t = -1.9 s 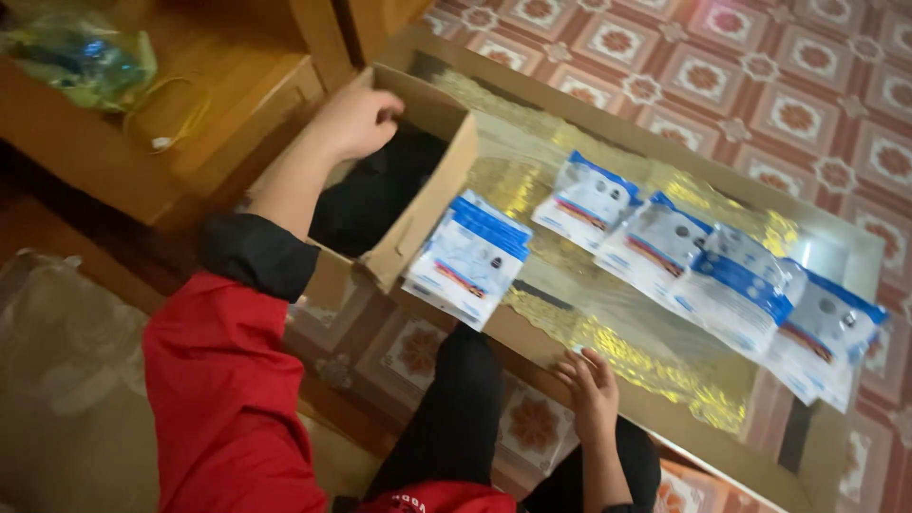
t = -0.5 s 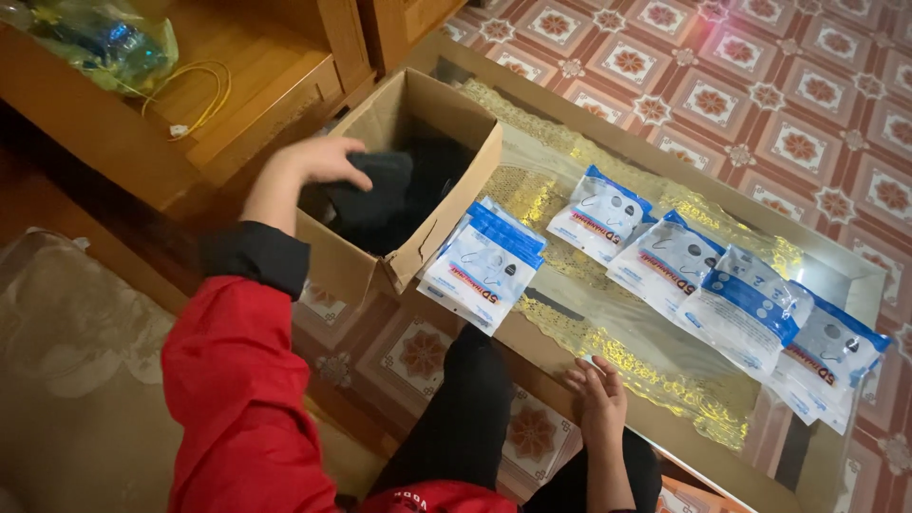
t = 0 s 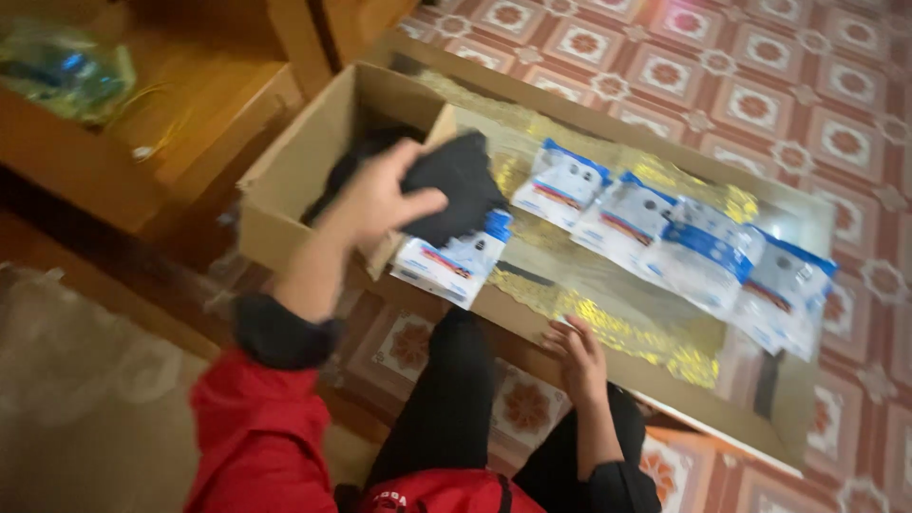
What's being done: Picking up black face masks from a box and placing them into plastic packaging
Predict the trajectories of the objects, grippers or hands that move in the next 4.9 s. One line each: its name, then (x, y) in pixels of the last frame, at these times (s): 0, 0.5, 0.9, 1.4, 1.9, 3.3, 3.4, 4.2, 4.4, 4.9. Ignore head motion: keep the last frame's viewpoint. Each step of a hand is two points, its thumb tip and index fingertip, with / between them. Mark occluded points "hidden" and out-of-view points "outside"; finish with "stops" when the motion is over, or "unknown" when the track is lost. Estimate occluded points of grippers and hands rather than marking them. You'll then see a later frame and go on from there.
stack of black face masks: (453, 185) (603, 307) (607, 302) (593, 306) (600, 317) (598, 324) (598, 325) (632, 315) (623, 313) (602, 316)
left hand: (450, 207)/(436, 164) (602, 320)/(580, 291) (594, 311)/(586, 264) (589, 317)/(568, 273) (598, 322)/(589, 274) (578, 326)/(572, 304) (577, 326)/(571, 305) (526, 276)/(527, 267) (518, 277)/(518, 266) (550, 273)/(542, 272)
right hand: (572, 334)/(569, 317) (603, 323)/(592, 315) (607, 325)/(620, 312) (604, 315)/(635, 302) (658, 312)/(599, 315) (625, 314)/(599, 316) (624, 315)/(599, 316) (658, 327)/(647, 325) (649, 327)/(640, 324) (614, 326)/(612, 321)

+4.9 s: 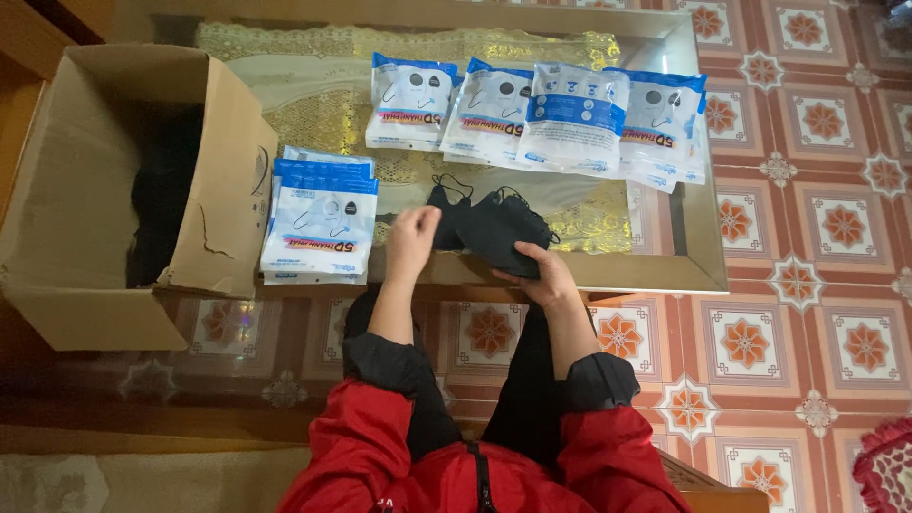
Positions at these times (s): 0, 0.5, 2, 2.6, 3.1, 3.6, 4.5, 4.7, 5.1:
stack of black face masks: (506, 234) (511, 238) (504, 238) (521, 234) (526, 230) (520, 226) (508, 224) (508, 221) (490, 217)
black face mask: hidden (480, 230) (433, 215) hidden hidden hidden hidden hidden hidden
black face mask: hidden hidden hidden (460, 200) (442, 222) (446, 220) (446, 220) hidden hidden
left hand: (438, 212)/(433, 213) (448, 224)/(445, 218) (469, 237)/(460, 220) (429, 214)/(425, 207) (415, 229)/(405, 217) (541, 423)/(561, 422) (492, 389)/(506, 400) (461, 217)/(467, 206) (458, 216)/(444, 203)
right hand: (519, 240)/(519, 235) (515, 244)/(519, 236) (516, 239)/(517, 231) (532, 232)/(531, 230) (542, 228)/(538, 229) (537, 231)/(530, 224) (526, 229)/(518, 222) (525, 222)/(518, 220) (506, 217)/(503, 212)

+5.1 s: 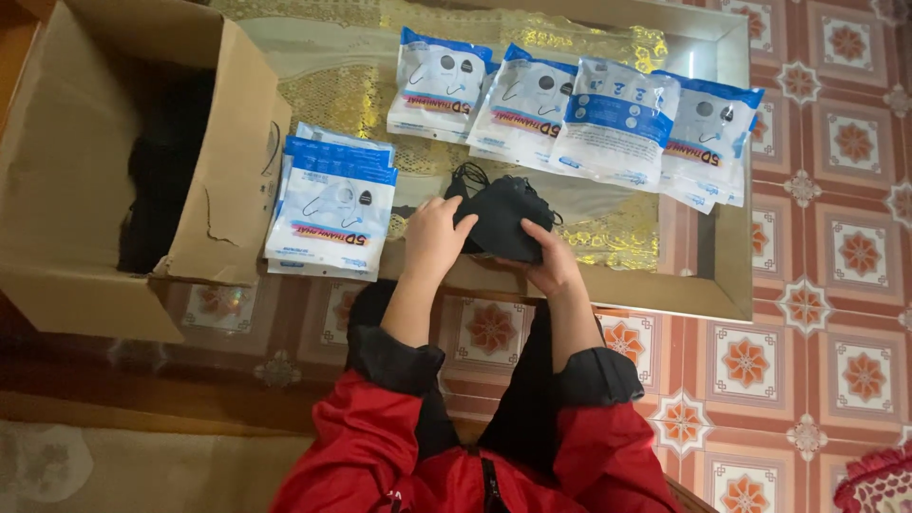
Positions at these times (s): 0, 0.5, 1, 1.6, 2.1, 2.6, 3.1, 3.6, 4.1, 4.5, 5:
stack of black face masks: (507, 218) (520, 221) (539, 215) (508, 221) (512, 222) (509, 225) (539, 220) (544, 214) (519, 221) stops
black face mask: hidden (497, 215) (459, 212) (458, 217) (458, 217) hidden hidden hidden hidden hidden hidden
black face mask: hidden hidden hidden hidden hidden hidden (491, 203) (463, 220) (461, 222) hidden hidden
left hand: (475, 217)/(460, 200) (463, 209)/(464, 197) (424, 214)/(424, 203) (446, 224)/(439, 198) (450, 218)/(441, 195) (475, 217)/(471, 202) (452, 203)/(452, 196) (430, 219)/(429, 216) (449, 203)/(446, 196) (488, 219)/(483, 199) (476, 218)/(480, 207)
right hand: (526, 221)/(521, 213) (533, 218)/(526, 215) (561, 213)/(553, 214) (523, 222)/(519, 217) (531, 220)/(525, 215) (526, 223)/(521, 217) (547, 217)/(543, 212) (564, 216)/(558, 217) (534, 228)/(536, 215) (549, 210)/(534, 215) (552, 207)/(537, 216)

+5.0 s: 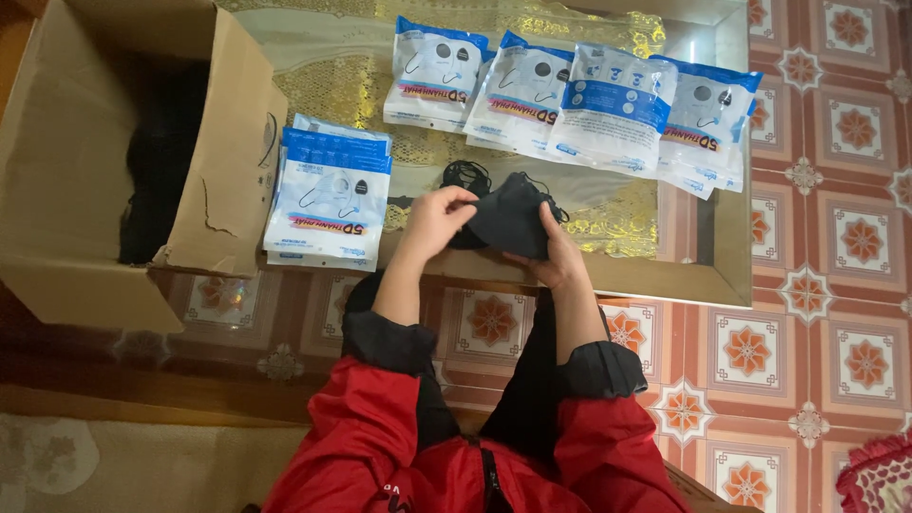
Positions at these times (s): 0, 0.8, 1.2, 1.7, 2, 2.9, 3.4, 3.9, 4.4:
stack of black face masks: (516, 219) (546, 206) (522, 213) (519, 214) (509, 217) (537, 209) (533, 206) (512, 213) (515, 216)
black face mask: (502, 218) (461, 204) (460, 213) (461, 213) hidden hidden hidden hidden hidden
black face mask: hidden hidden hidden hidden hidden (477, 186) (460, 208) (462, 215) hidden
left hand: (473, 211)/(476, 201) (428, 209)/(431, 200) (433, 215)/(428, 197) (453, 222)/(441, 181) (482, 217)/(474, 191) (442, 190)/(442, 178) (427, 210)/(427, 204) (458, 193)/(459, 187) (474, 211)/(473, 199)
right hand: (548, 200)/(534, 210) (576, 199)/(560, 206) (550, 204)/(537, 210) (547, 206)/(538, 207) (536, 211)/(528, 211) (556, 203)/(547, 206) (559, 203)/(551, 203) (529, 210)/(529, 208) (524, 211)/(526, 211)

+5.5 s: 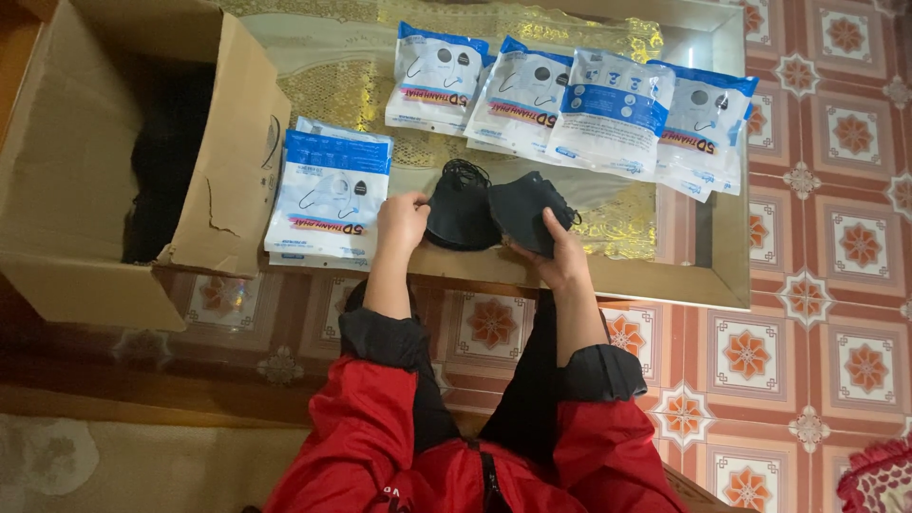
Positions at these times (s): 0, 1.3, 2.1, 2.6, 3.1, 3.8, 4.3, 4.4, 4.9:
stack of black face masks: (529, 211) (510, 218) (520, 219) (551, 205) (530, 210) (511, 216) (515, 220) (514, 220) (534, 215)
black face mask: hidden hidden (493, 215) (462, 204) (459, 212) (464, 215) hidden hidden hidden
black face mask: hidden hidden hidden hidden hidden hidden (502, 220) (500, 220) (475, 183)
left hand: (427, 208)/(427, 203) (472, 211)/(472, 195) (457, 206)/(458, 197) (432, 202)/(433, 195) (426, 207)/(427, 202) (463, 201)/(462, 195) (474, 215)/(471, 201) (470, 217)/(471, 204) (441, 185)/(441, 175)
right hand: (550, 207)/(545, 209) (527, 214)/(523, 211) (528, 214)/(525, 211) (568, 208)/(565, 207) (552, 209)/(547, 209) (535, 214)/(530, 211) (524, 217)/(522, 214) (525, 216)/(522, 215) (547, 210)/(541, 210)

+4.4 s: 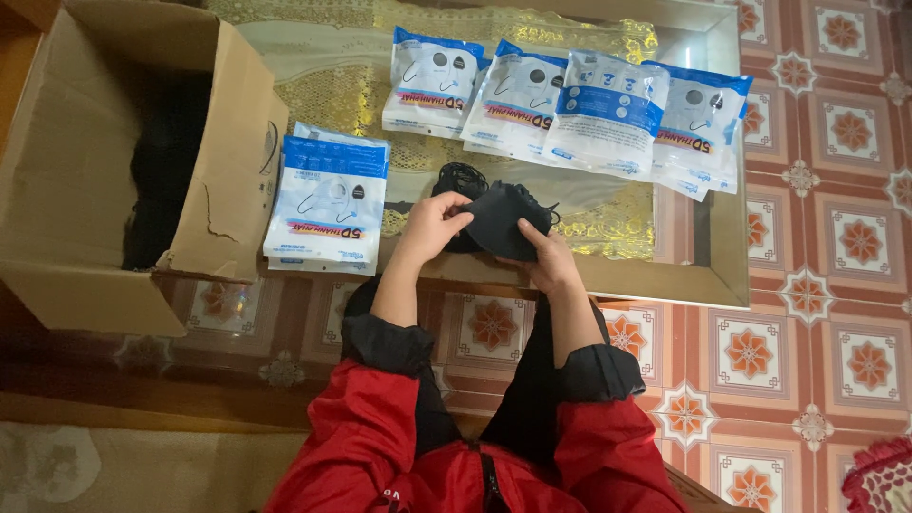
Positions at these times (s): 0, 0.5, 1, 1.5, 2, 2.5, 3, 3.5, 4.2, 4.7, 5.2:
stack of black face masks: (513, 221) (533, 215) (538, 209) (526, 211) (507, 219) (508, 219) (510, 215) (511, 217) (527, 210) (521, 213) (493, 222)
black face mask: (499, 221) (473, 184) (458, 208) (457, 210) (462, 214) hidden hidden hidden hidden hidden hidden
black face mask: hidden hidden hidden hidden hidden hidden hidden (503, 217) (467, 175) (456, 207) hidden
left hand: (469, 218)/(469, 205) (439, 187)/(439, 177) (427, 211)/(426, 202) (425, 211)/(421, 201) (467, 203)/(465, 191) (473, 212)/(473, 195) (472, 213)/(471, 191) (481, 216)/(469, 196) (432, 184)/(429, 174) (428, 208)/(426, 194) (459, 252)/(436, 184)
right hand: (523, 217)/(521, 216) (545, 210)/(539, 211) (559, 205)/(551, 207) (549, 206)/(541, 206) (528, 214)/(521, 214) (527, 214)/(519, 212) (532, 213)/(525, 211) (525, 213)/(521, 213) (542, 208)/(542, 204) (543, 211)/(539, 209) (509, 221)/(508, 214)

